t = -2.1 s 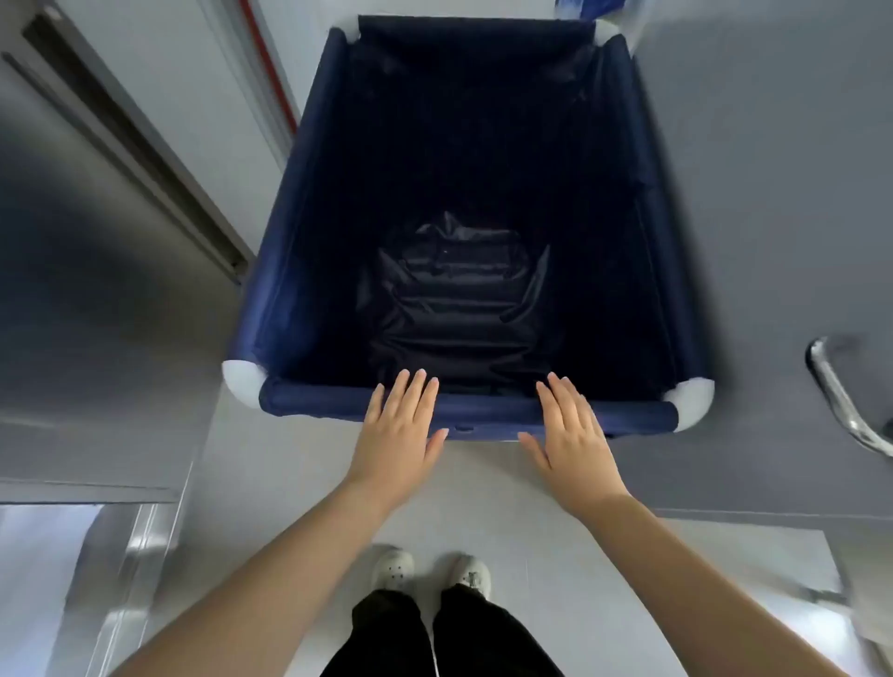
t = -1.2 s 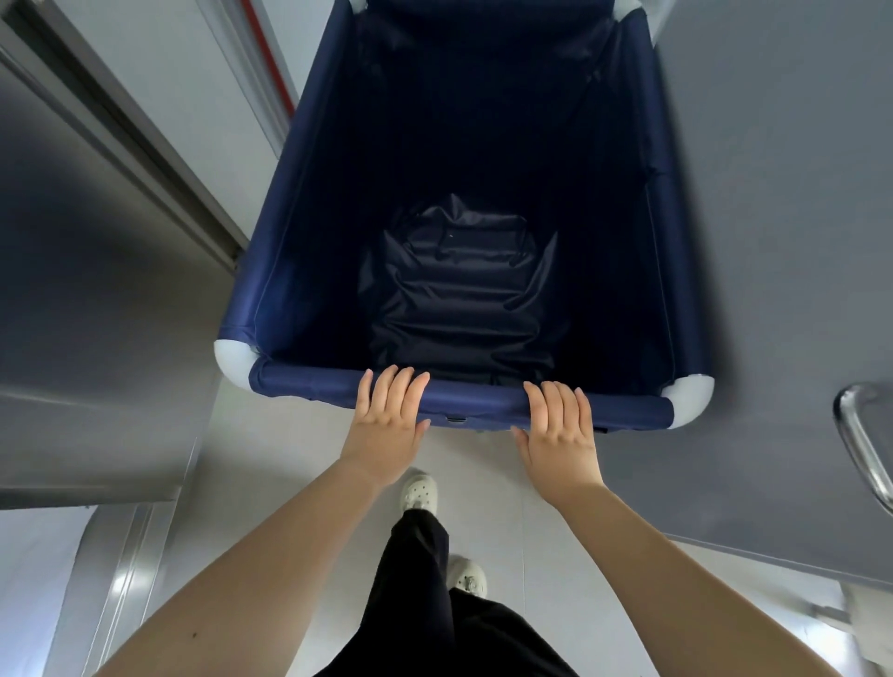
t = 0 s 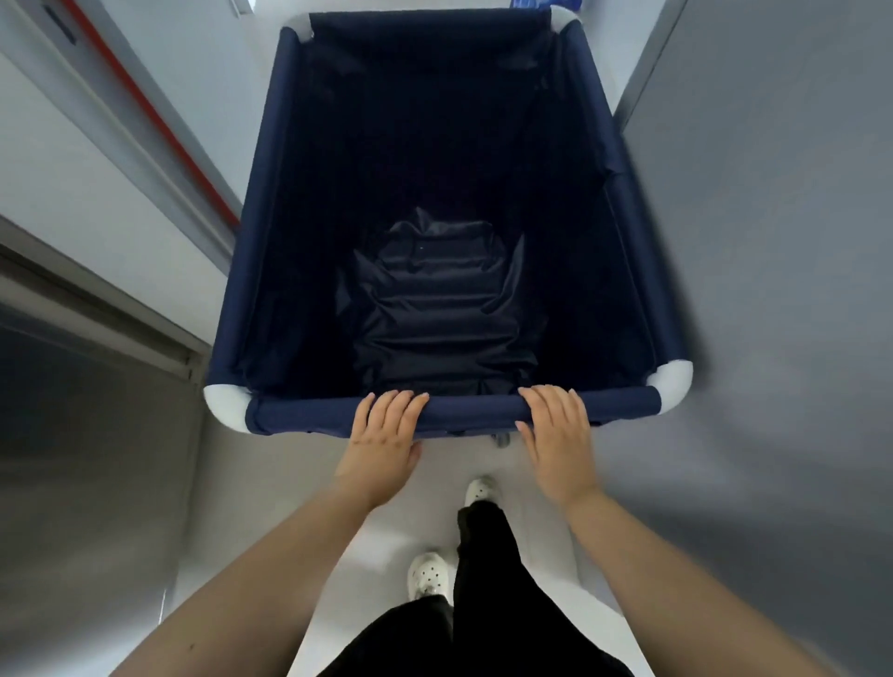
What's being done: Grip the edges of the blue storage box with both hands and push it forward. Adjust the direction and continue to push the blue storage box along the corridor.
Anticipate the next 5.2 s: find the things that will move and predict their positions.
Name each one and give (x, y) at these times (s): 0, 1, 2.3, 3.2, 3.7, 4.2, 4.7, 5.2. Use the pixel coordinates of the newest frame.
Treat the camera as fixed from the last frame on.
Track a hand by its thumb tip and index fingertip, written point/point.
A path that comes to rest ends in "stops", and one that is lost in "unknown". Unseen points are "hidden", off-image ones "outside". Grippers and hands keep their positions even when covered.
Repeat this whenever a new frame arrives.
navy blue fabric storage cart: (441, 226) (437, 107) outside outside outside outside outside outside
left hand: (414, 446)/(413, 400) (420, 279)/(416, 266) (434, 110)/(434, 99) (486, 36)/(482, 9) (468, 16)/outside (469, 13)/outside (498, 20)/outside (451, 6)/outside
right hand: (522, 419)/(525, 392) (511, 276)/(509, 262) (501, 106)/(505, 96) (525, 13)/(533, 10) outside outside outside (527, 9)/(533, 16)

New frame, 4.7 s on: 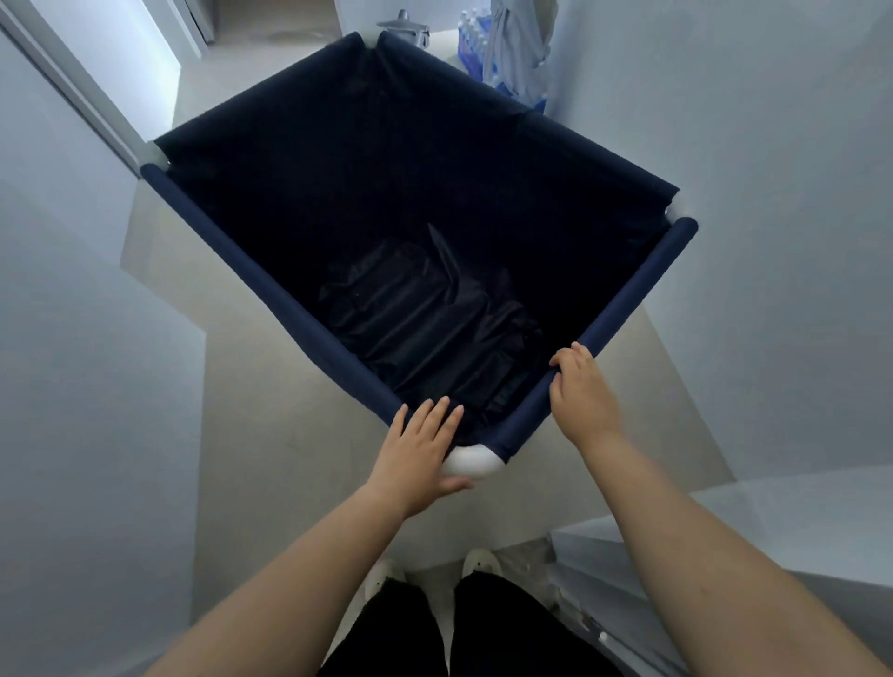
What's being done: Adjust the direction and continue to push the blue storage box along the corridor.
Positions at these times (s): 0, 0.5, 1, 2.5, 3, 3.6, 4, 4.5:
navy blue fabric storage cart: (421, 235) (423, 249) (449, 261) (389, 207) (418, 209) (459, 213) (440, 196) (402, 172)
left hand: (473, 473)/(457, 401) (389, 426)/(405, 372) (363, 408)/(387, 358) (248, 281)/(289, 268) (279, 302)/(320, 288) (330, 319)/(370, 299) (304, 302)/(337, 296) (273, 212)/(303, 228)
right hand: (562, 371)/(554, 364) (519, 442)/(528, 436) (476, 453)/(493, 432) (313, 313)/(340, 303) (351, 327)/(374, 318) (406, 350)/(435, 334) (352, 322)/(375, 305) (281, 289)/(311, 267)

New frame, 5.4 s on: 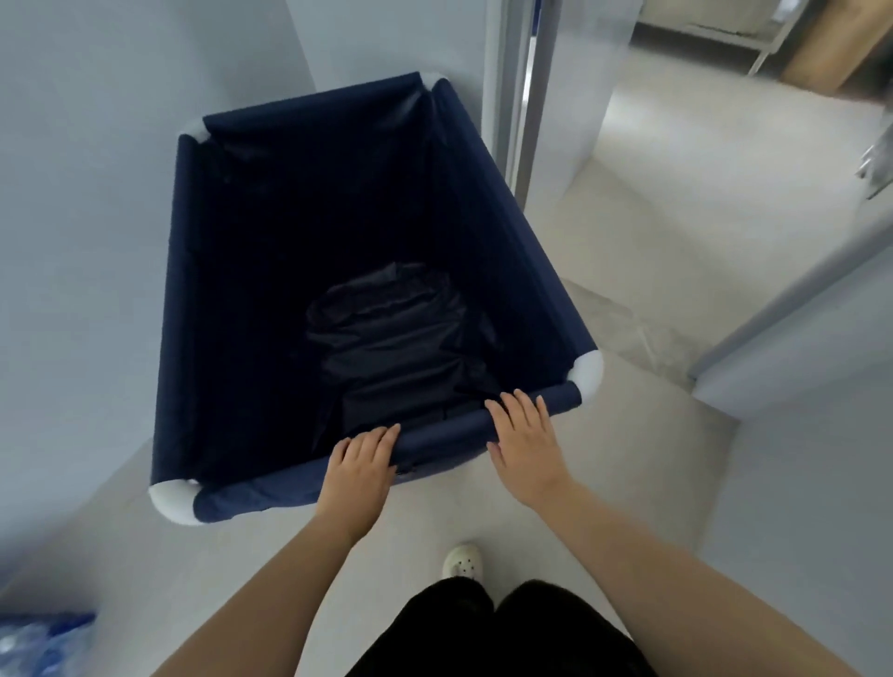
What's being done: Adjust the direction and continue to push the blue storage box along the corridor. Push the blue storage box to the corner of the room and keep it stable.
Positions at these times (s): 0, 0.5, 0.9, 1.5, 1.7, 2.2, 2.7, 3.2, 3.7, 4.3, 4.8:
navy blue fabric storage cart: (356, 300) (358, 345) (365, 430) (376, 522) (380, 547) (353, 626) (301, 535) (263, 385) (273, 287) (249, 266) (238, 285)
left hand: (389, 479)/(389, 435) (364, 516)/(356, 481) (356, 643)/(360, 593) outside outside outside outside (249, 599)/(246, 561) (207, 472)/(215, 441) (180, 439)/(192, 408) (170, 446)/(188, 415)
right hand: (492, 441)/(494, 405) (512, 488)/(503, 438) (535, 622)/(526, 561) outside outside outside (542, 656)/(515, 605) (454, 509)/(440, 473) (403, 435)/(393, 396) (360, 415)/(364, 381) (348, 452)/(353, 406)

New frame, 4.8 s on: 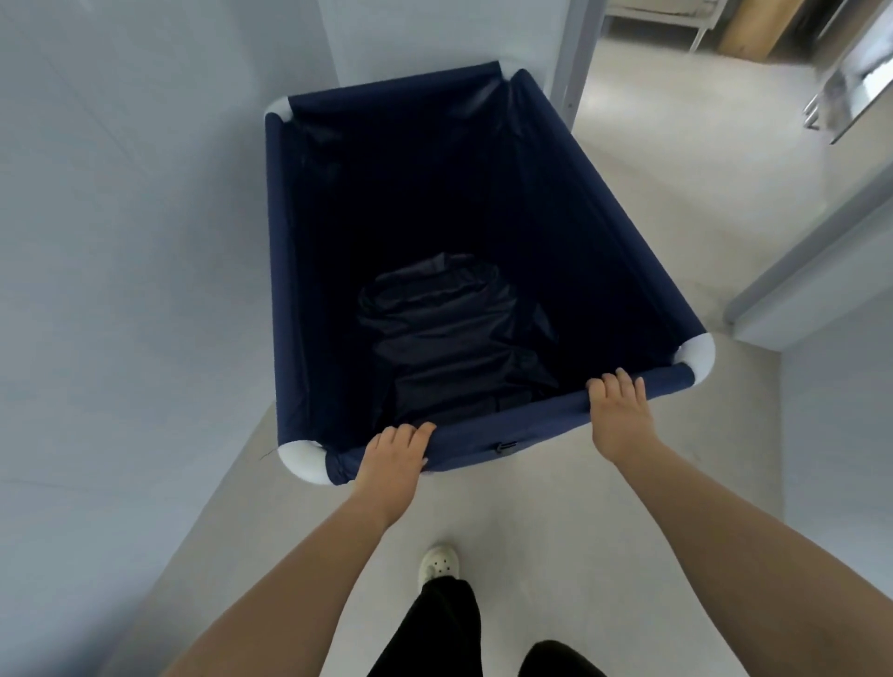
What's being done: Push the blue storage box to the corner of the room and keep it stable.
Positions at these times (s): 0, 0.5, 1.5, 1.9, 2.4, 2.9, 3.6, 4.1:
navy blue fabric storage cart: (453, 276) (510, 400) (505, 404) (464, 307) (451, 247) (452, 239) (429, 269) (435, 331)
left hand: (424, 451)/(426, 417) (497, 627)/(469, 587) (507, 655)/(482, 617) (446, 512)/(436, 482) (411, 412)/(402, 411) (406, 412)/(398, 411) (371, 450)/(371, 421) (355, 536)/(358, 498)
right hand: (605, 417)/(592, 374) (688, 556)/(653, 504) (726, 587)/(684, 543) (630, 461)/(603, 422) (602, 432)/(577, 391) (598, 423)/(574, 386) (535, 427)/(545, 399) (551, 525)/(551, 479)

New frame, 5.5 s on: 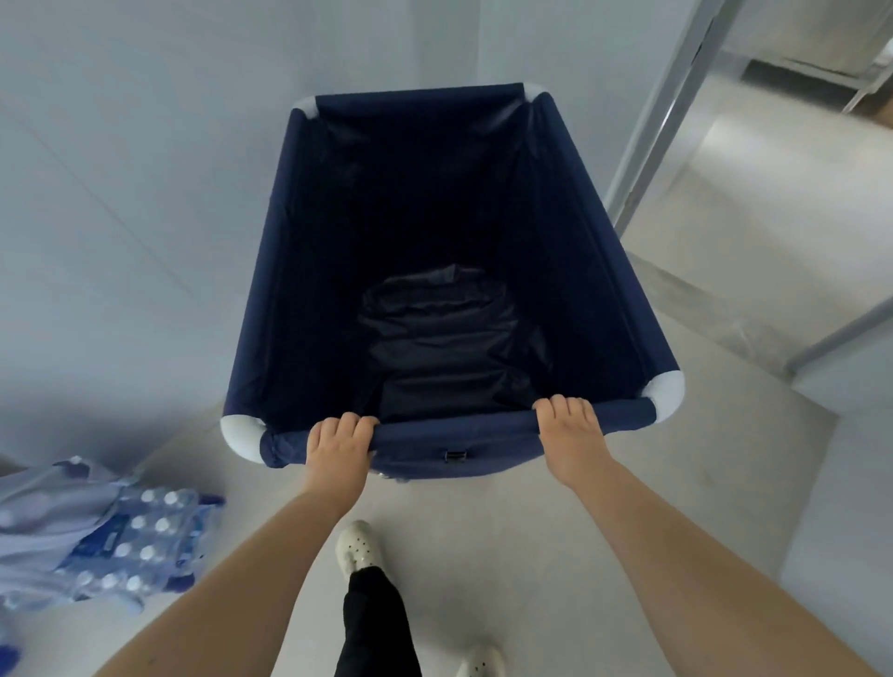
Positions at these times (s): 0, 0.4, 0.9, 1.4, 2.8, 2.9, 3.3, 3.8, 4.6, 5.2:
navy blue fabric storage cart: (441, 286) (432, 238) (448, 177) (472, 137) (447, 143) (448, 146) (453, 148) (465, 125) (434, 107) (433, 104)
left hand: (357, 460)/(367, 433) (358, 396)/(365, 373) (349, 304)/(359, 283) (365, 235)/(370, 225) (349, 259)/(363, 239) (348, 263)/(360, 244) (345, 261)/(362, 244) (347, 222)/(359, 210) (315, 174)/(326, 164) (366, 195)/(371, 172)
right hand: (559, 443)/(539, 408) (543, 379)/(527, 350) (509, 324)/(502, 295) (500, 273)/(495, 245) (494, 279)/(492, 257) (493, 284)/(491, 261) (496, 288)/(491, 259) (475, 257)/(473, 235) (408, 235)/(416, 206) (427, 240)/(419, 200)

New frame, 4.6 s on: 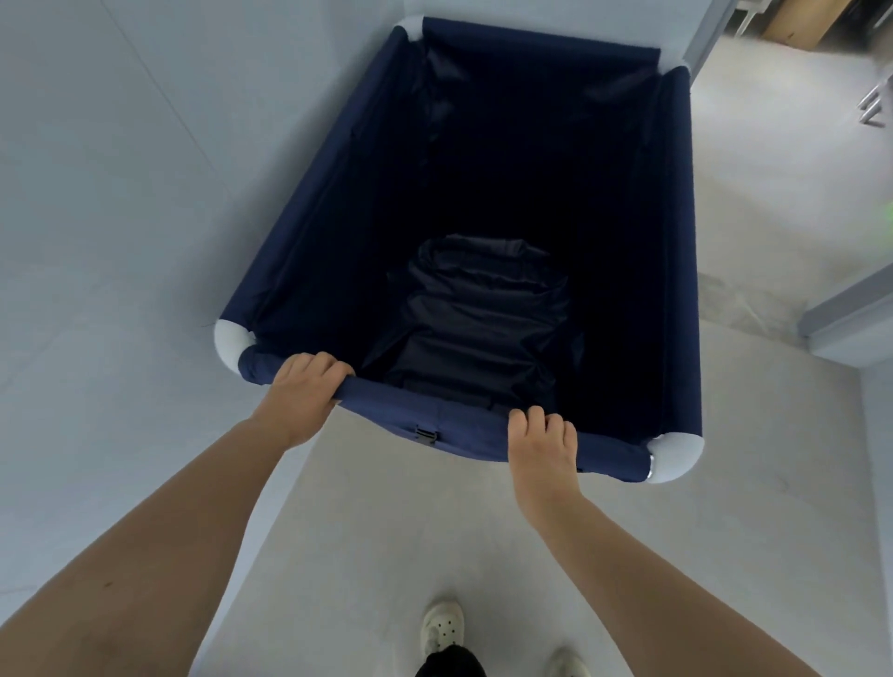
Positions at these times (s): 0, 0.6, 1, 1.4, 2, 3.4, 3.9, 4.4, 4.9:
navy blue fabric storage cart: (495, 251) (493, 248) (519, 246) (582, 233) (588, 187) (592, 147) (578, 141) (565, 132) (558, 138)
left hand: (326, 401)/(340, 379) (430, 417)/(420, 372) (430, 402)/(414, 359) (614, 340)/(594, 315) (726, 176)/(702, 154) (689, 159)/(656, 163) (674, 152)/(641, 159) (663, 153)/(630, 157) (660, 152)/(628, 155)
right hand: (532, 475)/(520, 417) (566, 476)/(528, 412) (580, 488)/(541, 415) (686, 375)/(665, 334) (749, 181)/(732, 156) (685, 127)/(667, 120) (670, 121)/(653, 116) (667, 124)/(650, 117) (661, 123)/(642, 116)

